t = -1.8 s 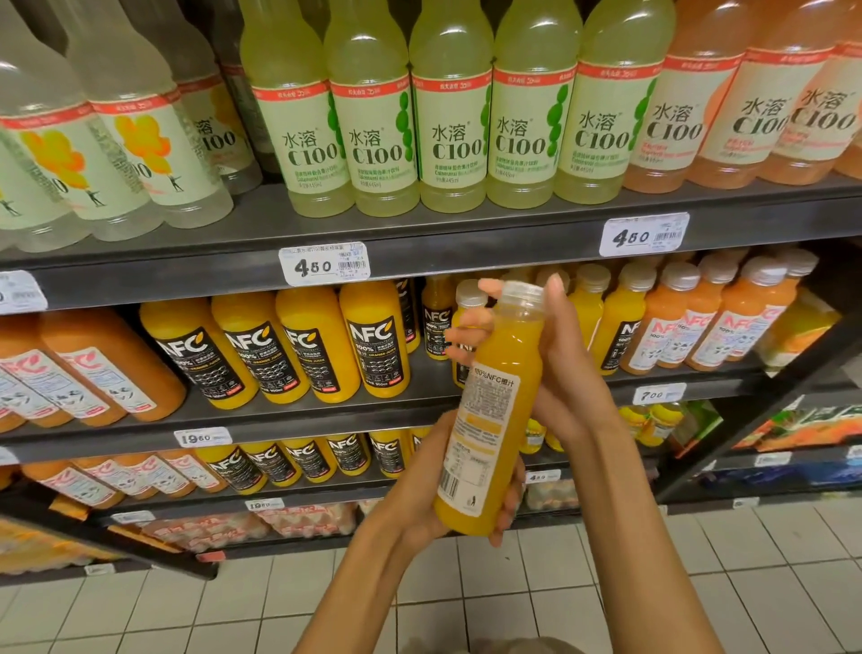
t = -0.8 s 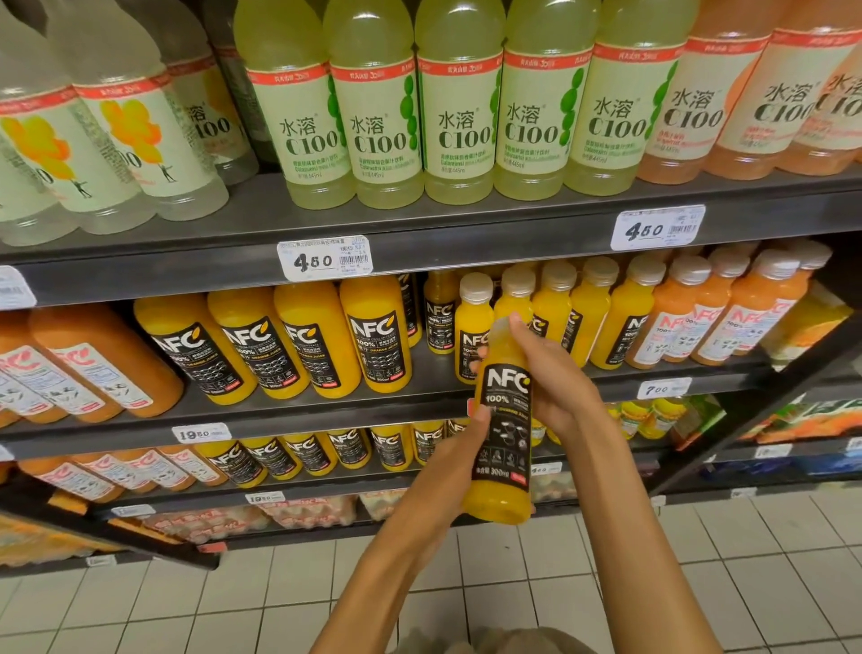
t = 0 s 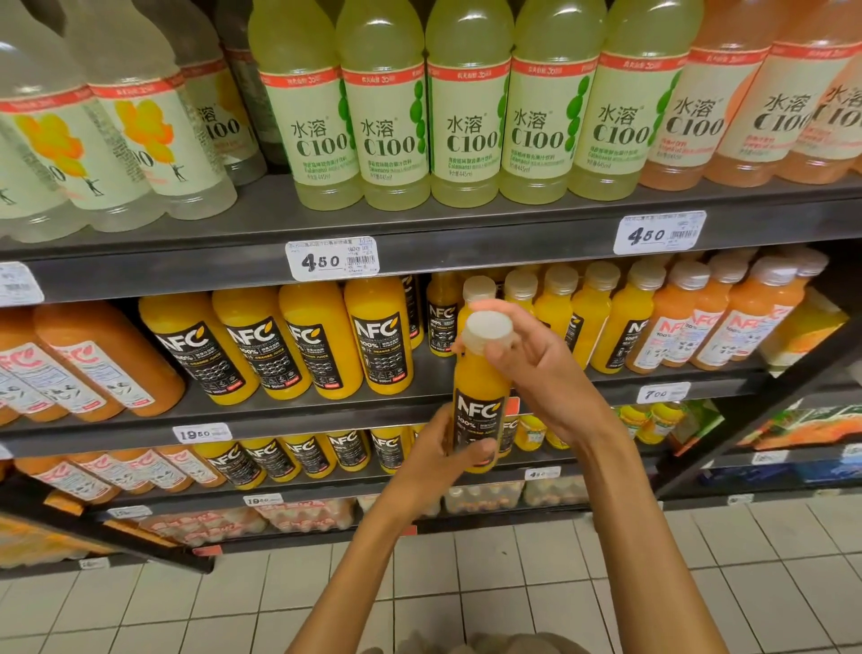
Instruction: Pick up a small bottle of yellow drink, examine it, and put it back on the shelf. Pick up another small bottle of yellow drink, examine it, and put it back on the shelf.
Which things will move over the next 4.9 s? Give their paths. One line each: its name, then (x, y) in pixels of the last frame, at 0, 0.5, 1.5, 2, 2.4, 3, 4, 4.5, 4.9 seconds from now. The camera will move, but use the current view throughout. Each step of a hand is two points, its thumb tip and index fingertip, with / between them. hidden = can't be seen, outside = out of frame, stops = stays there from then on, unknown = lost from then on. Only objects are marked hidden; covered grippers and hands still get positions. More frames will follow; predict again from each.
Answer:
small yellow NFC juice bottle: (481, 391) (442, 367) (430, 337) stops
small yellow NFC juice bottle: (474, 303) (474, 303) (474, 303) (472, 331) (477, 345) (512, 393) (509, 405) (513, 407) (513, 411)
left hand: (494, 442)/(483, 401) (462, 402)/(446, 374) (440, 383)/(416, 374) (449, 391)/(442, 365) (480, 396)/(458, 360) (502, 418)/(511, 423) (470, 390)/(544, 451) (475, 387)/(546, 443) (495, 397)/(544, 445)
right hand: (477, 334)/(465, 301) (432, 345)/(434, 312) (425, 310)/(444, 316) (466, 299)/(487, 313) (466, 324)/(479, 297) (541, 285)/(518, 286) (560, 275)/(499, 284) (565, 266)/(513, 273) (548, 279)/(511, 300)

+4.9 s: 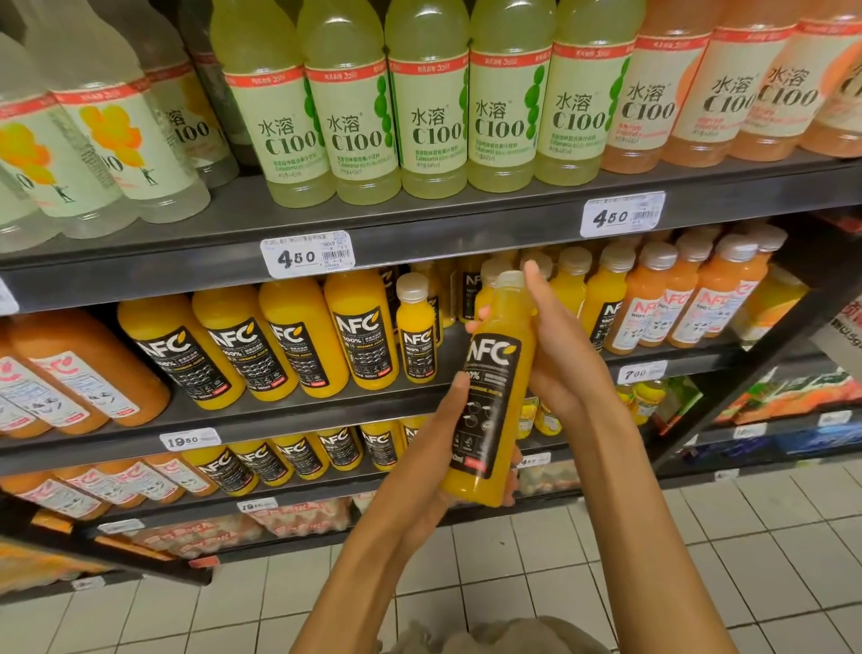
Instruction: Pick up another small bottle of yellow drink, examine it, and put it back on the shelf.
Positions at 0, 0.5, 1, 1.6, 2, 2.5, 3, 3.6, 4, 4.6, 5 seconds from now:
small yellow NFC juice bottle: (490, 391) (496, 408) (492, 375) (500, 357) (495, 360) (498, 364) (499, 389) (504, 389) (509, 385) (487, 349) (516, 390)
left hand: (471, 376)/(522, 422) (481, 395)/(539, 423) (516, 431)/(497, 385) (509, 428)/(502, 367) (475, 394)/(489, 381) (474, 369)/(497, 370) (452, 385)/(507, 396) (465, 387)/(515, 400) (473, 381)/(534, 415) (509, 403)/(492, 346) (539, 441)/(533, 406)
right hand: (518, 262)/(485, 286) (505, 323)/(469, 348) (538, 255)/(499, 238) (546, 265)/(496, 216) (532, 259)/(514, 232) (523, 260)/(495, 252) (491, 276)/(485, 269) (533, 246)/(486, 271) (530, 242)/(500, 248) (481, 341)/(450, 274) (505, 246)/(489, 258)

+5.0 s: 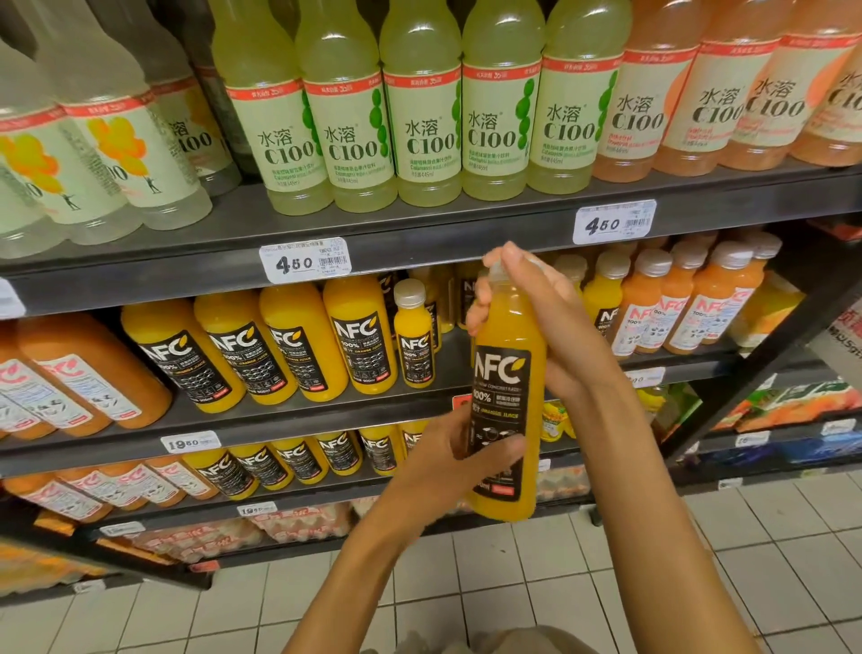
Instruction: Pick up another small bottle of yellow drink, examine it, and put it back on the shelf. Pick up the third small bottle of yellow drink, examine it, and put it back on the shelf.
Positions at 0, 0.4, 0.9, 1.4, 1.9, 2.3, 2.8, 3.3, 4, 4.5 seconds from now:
small yellow NFC juice bottle: (506, 394) (484, 391) (481, 392) (478, 408) (484, 386) (469, 371) (457, 353) (456, 340) (453, 326) (453, 330)
small yellow NFC juice bottle: hidden hidden (491, 287) (491, 287) (491, 287) (491, 287) (491, 287) (491, 287) (491, 314) (490, 333)
left hand: (528, 444)/(524, 410) (468, 380)/(529, 398) (460, 376)/(521, 396) (470, 397)/(517, 418) (470, 402)/(504, 408) (495, 418)/(473, 395) (473, 387)/(461, 394) (472, 377)/(447, 385) (462, 379)/(453, 374) (487, 390)/(469, 371)
right hand: (495, 252)/(480, 264) (510, 261)/(468, 275) (495, 293)/(458, 321) (481, 320)/(462, 340) (493, 298)/(463, 312) (452, 350)/(459, 302) (440, 336)/(461, 301) (442, 325)/(457, 290) (458, 296)/(480, 303) (475, 315)/(496, 294)

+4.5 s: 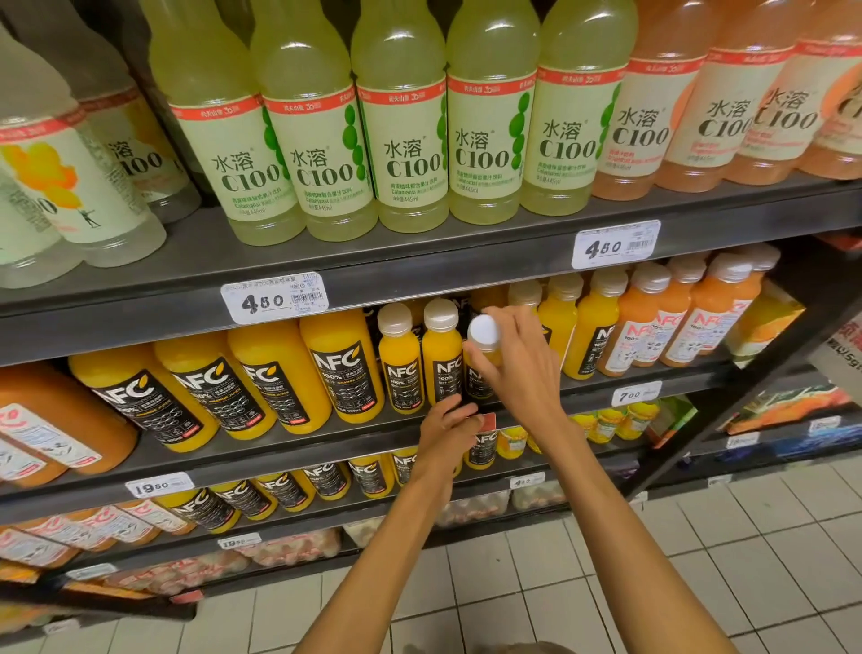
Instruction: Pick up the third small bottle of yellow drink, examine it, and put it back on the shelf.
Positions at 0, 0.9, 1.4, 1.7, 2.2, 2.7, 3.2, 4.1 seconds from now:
small yellow NFC juice bottle: (483, 361) (507, 434) (504, 431) (505, 418) (510, 424) (526, 450) (521, 473) (540, 416)
left hand: (481, 419)/(461, 396) (498, 426)/(516, 443) (476, 411)/(534, 462) (471, 403)/(526, 433) (483, 398)/(507, 434) (494, 428)/(544, 451) (515, 453)/(547, 454) (498, 422)/(524, 393)
right hand: (466, 342)/(488, 317) (548, 313)/(515, 326) (556, 295)/(507, 308) (560, 279)/(505, 304) (554, 295)/(515, 315) (550, 309)/(522, 329) (496, 380)/(470, 416) (616, 362)/(519, 308)

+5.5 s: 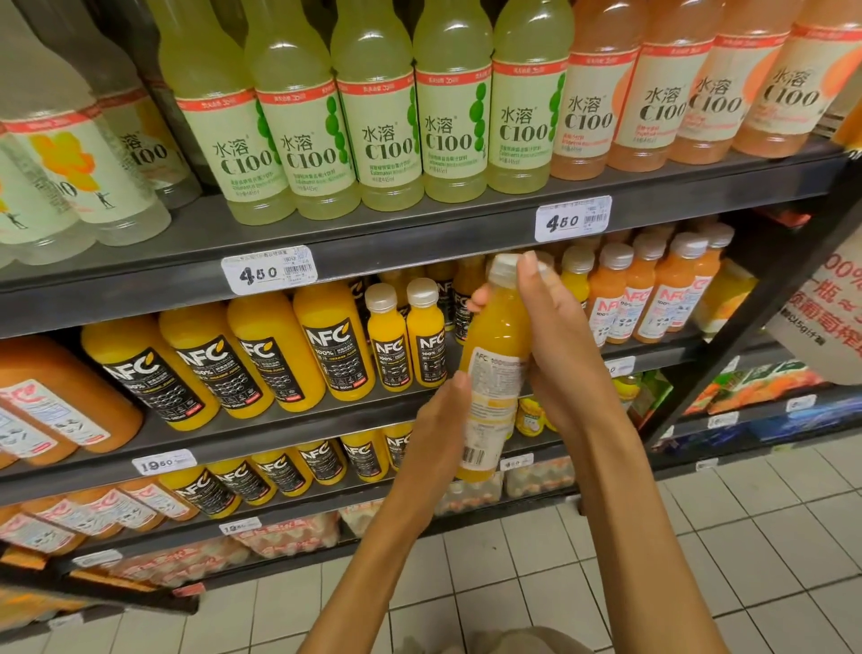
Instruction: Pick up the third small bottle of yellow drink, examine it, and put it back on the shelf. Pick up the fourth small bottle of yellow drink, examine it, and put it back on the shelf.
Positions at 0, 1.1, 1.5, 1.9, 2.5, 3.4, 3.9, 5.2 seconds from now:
small yellow NFC juice bottle: (493, 369) (499, 368) (519, 334) (491, 344) (473, 329) (475, 320) stops
small yellow NFC juice bottle: (498, 286) (498, 286) (498, 286) (498, 286) (502, 300) (507, 322) (555, 355) (568, 376)
left hand: (464, 381)/(505, 374) (502, 402)/(496, 377) (525, 388)/(497, 348) (491, 368)/(458, 361) (475, 365)/(457, 376) (502, 373)/(479, 350) (580, 374)/(565, 366) (537, 368)/(600, 397)
right hand: (514, 257)/(484, 270) (522, 292)/(507, 264) (505, 318)/(496, 272) (489, 334)/(486, 296) (470, 309)/(471, 289) (497, 311)/(501, 284) (581, 263)/(561, 249) (592, 240)/(567, 256)

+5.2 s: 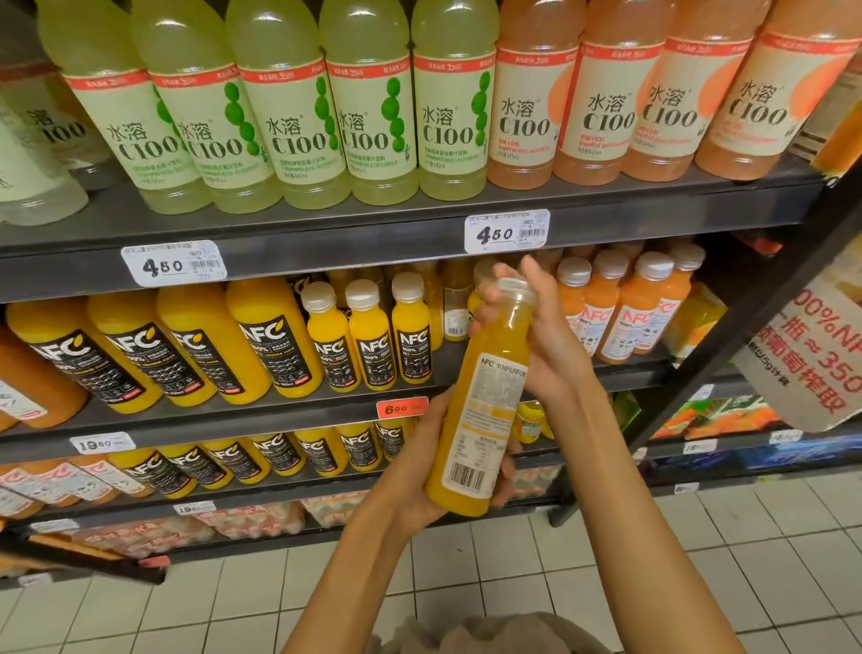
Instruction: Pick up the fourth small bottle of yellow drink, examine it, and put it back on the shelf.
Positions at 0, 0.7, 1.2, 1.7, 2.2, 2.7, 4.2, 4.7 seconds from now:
small yellow NFC juice bottle: (482, 401) (493, 384) (496, 392) (491, 385) (484, 381) (496, 392) (491, 351) (455, 340)
left hand: (453, 389)/(514, 426) (453, 374)/(507, 390) (473, 369)/(536, 386) (456, 382)/(508, 394) (439, 366)/(484, 381) (460, 359)/(499, 393) (504, 397)/(487, 363) (470, 374)/(449, 366)
right hand: (514, 257)/(489, 272) (493, 249)/(484, 269) (468, 310)/(468, 326) (477, 264)/(456, 288) (503, 294)/(459, 290) (526, 309)/(459, 320) (499, 269)/(482, 270) (445, 313)/(446, 291)

